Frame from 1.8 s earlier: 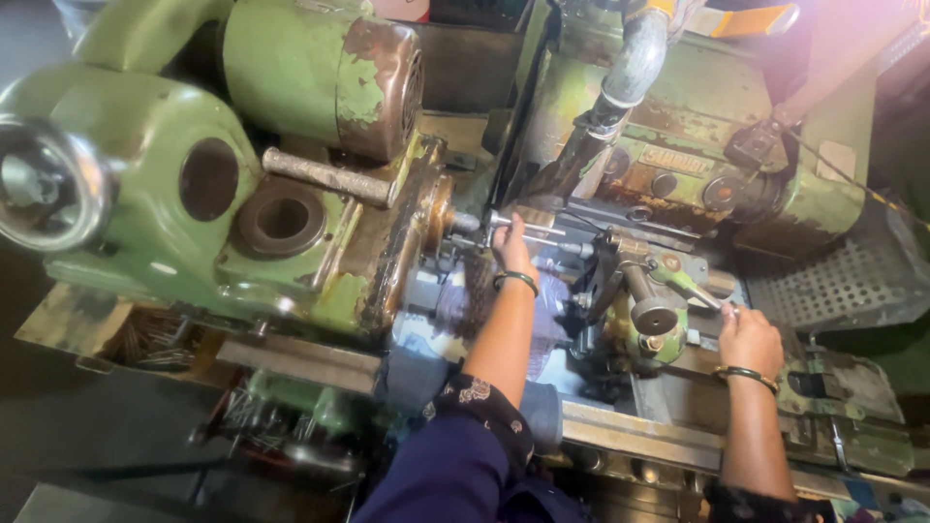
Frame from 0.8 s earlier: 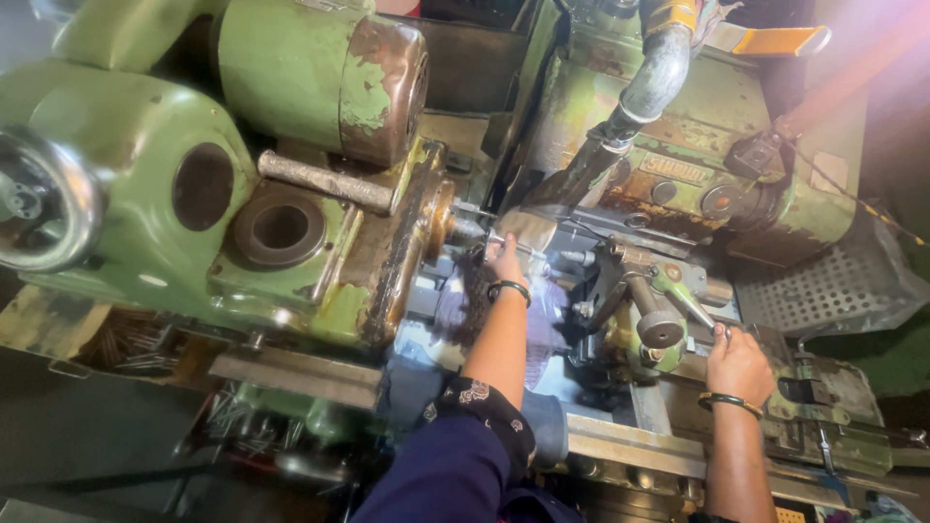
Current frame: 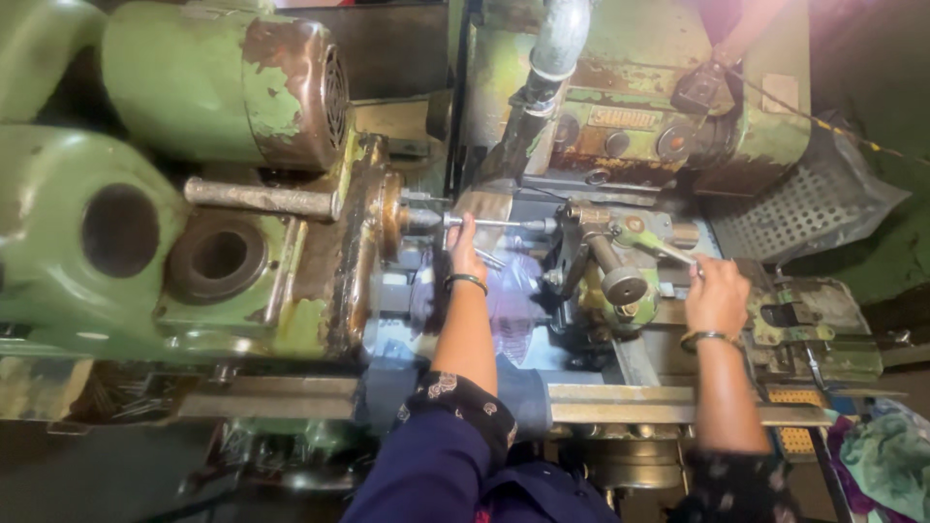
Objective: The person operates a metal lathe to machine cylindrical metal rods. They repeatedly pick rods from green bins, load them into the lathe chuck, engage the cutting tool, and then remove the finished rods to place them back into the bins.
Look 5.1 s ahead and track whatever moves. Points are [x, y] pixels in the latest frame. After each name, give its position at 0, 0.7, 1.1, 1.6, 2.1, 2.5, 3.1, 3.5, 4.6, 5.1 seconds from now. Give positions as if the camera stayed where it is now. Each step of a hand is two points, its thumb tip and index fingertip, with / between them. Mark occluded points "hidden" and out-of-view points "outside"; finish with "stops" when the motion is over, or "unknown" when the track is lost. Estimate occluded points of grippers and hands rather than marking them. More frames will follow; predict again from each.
tailstock lever with black knob: [668, 251] [709, 255] stops
steel rod: [487, 259] [499, 251] [723, 473] [611, 500] outside outside outside outside hidden hidden
steel rod: [488, 222] [466, 221] [474, 197] [474, 197] [474, 197] hidden hidden hidden hidden hidden
metal lathe dog clamp: [449, 241] [570, 310] [713, 392] [614, 492] outside outside outside outside outside outside
metal lathe dog clamp: [448, 219] [443, 224] [482, 220] [482, 220] hidden hidden hidden hidden hidden hidden
left hand: [467, 217]/[467, 216] [463, 217]/[470, 209] [729, 433]/[728, 425] [639, 498]/[617, 474] outside outside outside outside outside outside
right hand: [693, 269]/[697, 265] [833, 469]/[807, 457] [701, 445]/[704, 434] [651, 440]/[638, 440] [563, 492]/[549, 514] outside outside outside outside outside

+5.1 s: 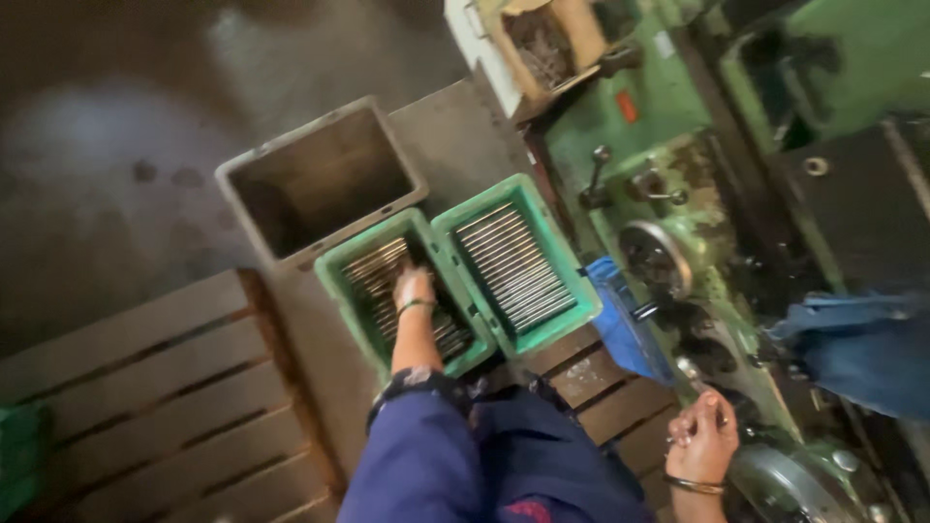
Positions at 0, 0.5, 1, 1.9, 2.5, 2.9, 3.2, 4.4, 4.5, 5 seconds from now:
steel rod: [407, 269] [591, 348] [768, 442] [844, 469] outside outside outside [753, 462] [728, 448] [830, 468]
metal lathe dog clamp: [690, 373] [699, 382] [775, 445] [890, 486] [896, 515] outside outside [748, 420] [715, 411] [824, 424]
left hand: [424, 277]/[426, 267] [625, 300]/[639, 315] [792, 412]/[795, 440] [883, 424]/[862, 472] [885, 451]/[873, 497] outside outside [765, 428]/[764, 433] [729, 417]/[731, 421] [842, 463]/[830, 429]
right hand: [711, 399]/[702, 393] [719, 416]/[712, 404] [776, 475]/[774, 460] outside outside outside outside outside outside outside

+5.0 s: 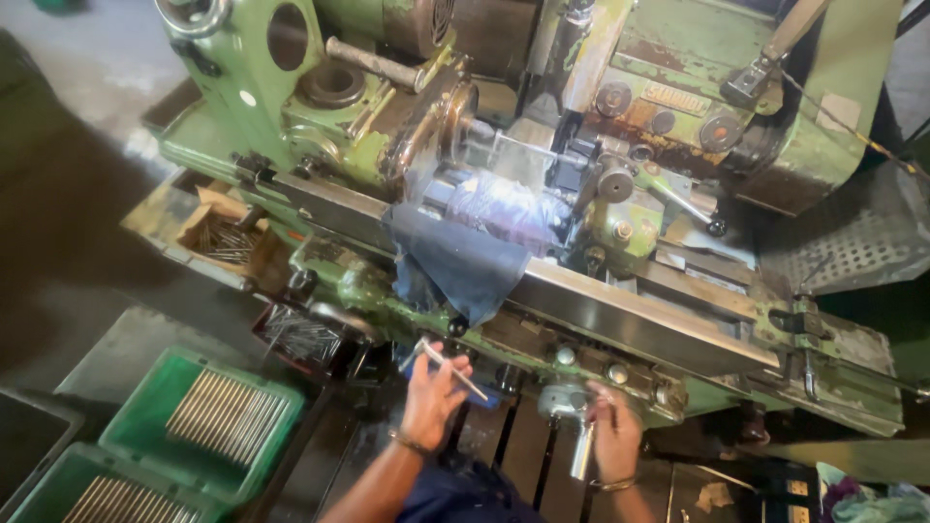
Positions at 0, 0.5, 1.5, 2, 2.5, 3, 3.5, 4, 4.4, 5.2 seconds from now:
tailstock lever with black knob: [683, 203] [676, 199] [665, 209] [663, 207] [664, 210] [660, 209] [659, 210] [655, 207] [654, 205] [688, 184]
steel rod: [523, 144] [523, 144] [536, 170] [539, 168] [539, 169] [534, 191] [521, 196] [520, 196] [522, 197] [543, 170]
steel rod: [455, 372] [532, 164] [511, 181] [495, 171] [504, 176] [535, 162] [527, 172] [527, 169] [529, 169] [533, 144]
metal lathe dog clamp: [421, 346] [503, 133] [474, 151] [465, 157] [485, 154] [505, 150] [497, 158] [495, 155] [495, 157] [502, 130]
metal lathe dog clamp: [494, 138] [494, 138] [493, 153] [505, 156] [508, 156] hidden hidden hidden hidden hidden
left hand: [448, 363]/[441, 345] [523, 154]/[524, 156] [526, 155]/[530, 163] [524, 154]/[526, 160] [524, 154]/[527, 163] [524, 150]/[524, 155] [515, 158]/[514, 164] [513, 156]/[516, 159] [511, 159]/[514, 162] [526, 138]/[523, 134]
right hand: [602, 398]/[594, 385] [704, 216]/[701, 212] [682, 217]/[688, 220] [680, 215]/[687, 221] [681, 218]/[687, 223] [676, 224]/[684, 231] [677, 223]/[684, 228] [674, 223]/[682, 231] [672, 221]/[680, 226] [762, 392]/[746, 387]

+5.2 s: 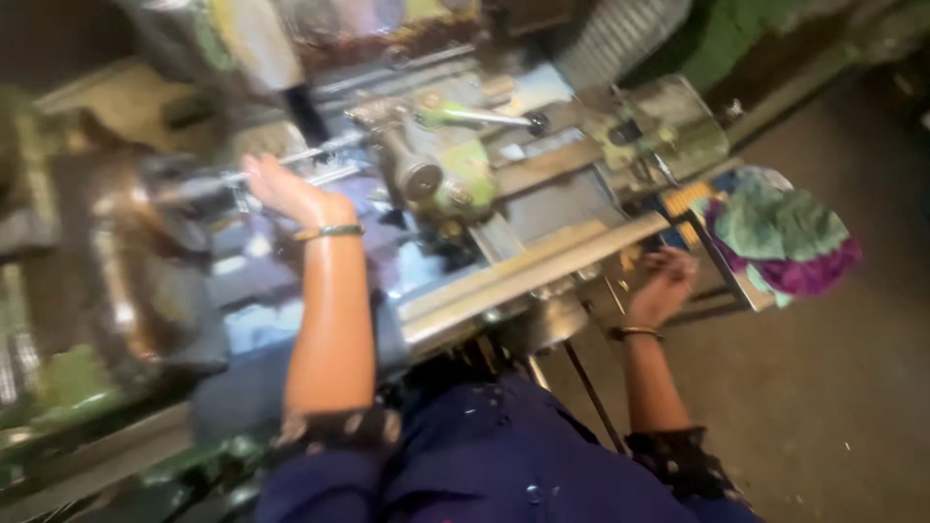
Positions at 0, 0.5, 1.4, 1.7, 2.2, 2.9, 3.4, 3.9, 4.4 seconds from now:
steel rod: [323, 177] [472, 364] [454, 450] [408, 513] outside outside outside outside hidden
steel rod: [283, 161] [269, 148] [269, 148] [269, 148] hidden hidden hidden hidden hidden
metal lathe dog clamp: [228, 182] [301, 187] hidden hidden hidden hidden hidden hidden hidden
metal lathe dog clamp: hidden [410, 330] [449, 433] [406, 491] outside outside outside [410, 505] [382, 521]
left hand: [269, 165]/[258, 156] [456, 327]/[448, 306] [474, 432]/[449, 431] [423, 491]/[403, 493] outside outside outside outside outside
right hand: [678, 260]/[658, 254] [581, 260]/[584, 252] [460, 395]/[447, 406] [430, 447]/[425, 468] outside outside outside [427, 511]/[425, 495] outside/[402, 514]

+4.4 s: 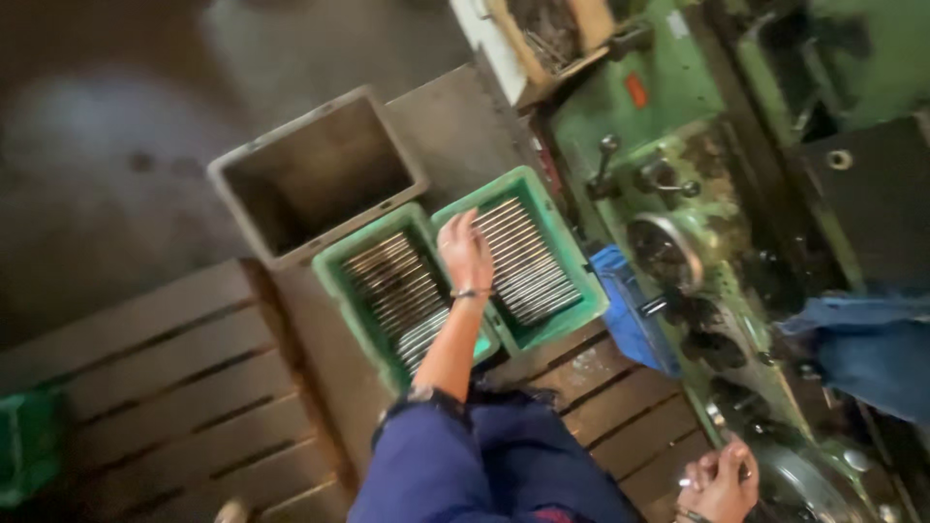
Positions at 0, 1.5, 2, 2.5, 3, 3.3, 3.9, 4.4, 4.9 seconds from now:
steel rod: hidden [804, 482] outside [830, 503] [783, 513] outside outside outside [700, 416]
metal lathe dog clamp: [716, 417] [809, 483] outside [898, 506] [878, 517] [876, 519] outside outside [680, 383]
left hand: [474, 237]/[468, 219] [826, 452]/[833, 466] outside [900, 452]/[877, 494] [873, 451]/[856, 494] [857, 453]/[857, 501] outside outside [701, 390]/[692, 378]
right hand: [740, 447]/[731, 438] [821, 514]/[818, 496] outside outside outside outside outside outside outside

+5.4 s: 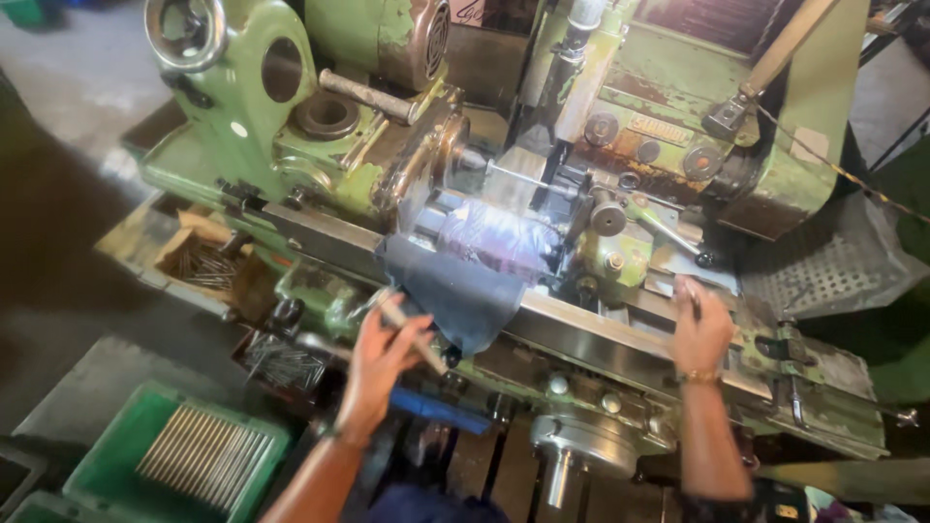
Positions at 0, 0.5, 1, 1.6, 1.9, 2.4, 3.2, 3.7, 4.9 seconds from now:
tailstock lever with black knob: [671, 234] [658, 222] [658, 223] [656, 228] [656, 229] [650, 232] [649, 231] [646, 230] [664, 207]
steel rod: [520, 177] [520, 177] [520, 177] [528, 181] [528, 181] [513, 203] [508, 209] [512, 211] [525, 207]
steel rod: [414, 336] [536, 149] [527, 196] [506, 205] [504, 204] [525, 181] [521, 194] stops
metal lathe dog clamp: [487, 166] [487, 166] [487, 166] [501, 180] [498, 180] hidden hidden hidden hidden
metal lathe dog clamp: [382, 299] [505, 128] [501, 188] [499, 182] [498, 179] [497, 174] [495, 184] [490, 189] [490, 181]
left hand: [410, 325]/[397, 297] [527, 136]/[531, 143] [522, 181]/[527, 192] [522, 182]/[524, 191] [520, 182]/[522, 191] [515, 174]/[515, 181] [509, 185]/[510, 186] [506, 188]/[509, 190] [514, 180]/[515, 185]
right hand: [682, 290]/[683, 279] [678, 235]/[686, 238] [676, 239]/[685, 242] [675, 245]/[683, 247] [675, 245]/[682, 249] [668, 250]/[676, 263] [671, 249]/[678, 263] [668, 245]/[676, 259] [712, 236]/[709, 234]

